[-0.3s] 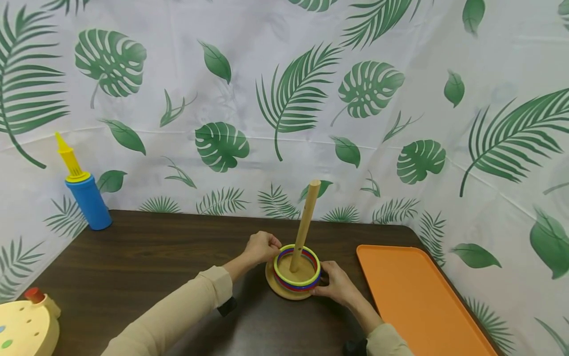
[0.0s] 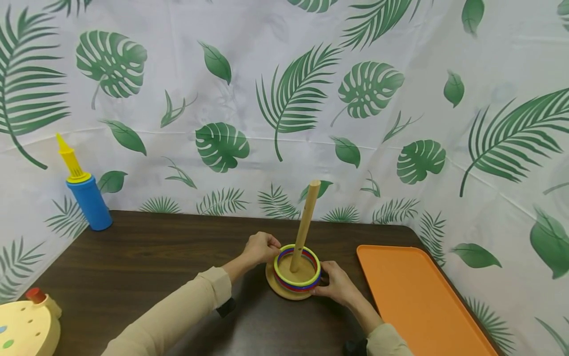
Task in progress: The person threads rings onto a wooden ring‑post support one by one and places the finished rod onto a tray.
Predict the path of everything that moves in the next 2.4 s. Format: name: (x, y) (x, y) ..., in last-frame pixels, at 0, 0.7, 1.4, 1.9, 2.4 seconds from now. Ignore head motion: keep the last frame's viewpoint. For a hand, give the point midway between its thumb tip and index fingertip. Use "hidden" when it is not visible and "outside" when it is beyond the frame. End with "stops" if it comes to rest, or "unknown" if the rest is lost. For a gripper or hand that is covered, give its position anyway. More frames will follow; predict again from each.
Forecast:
left hand: (281, 251) (292, 235) (309, 237) (310, 236) (304, 229)
right hand: (313, 278) (321, 274) (420, 279) (467, 319) unknown

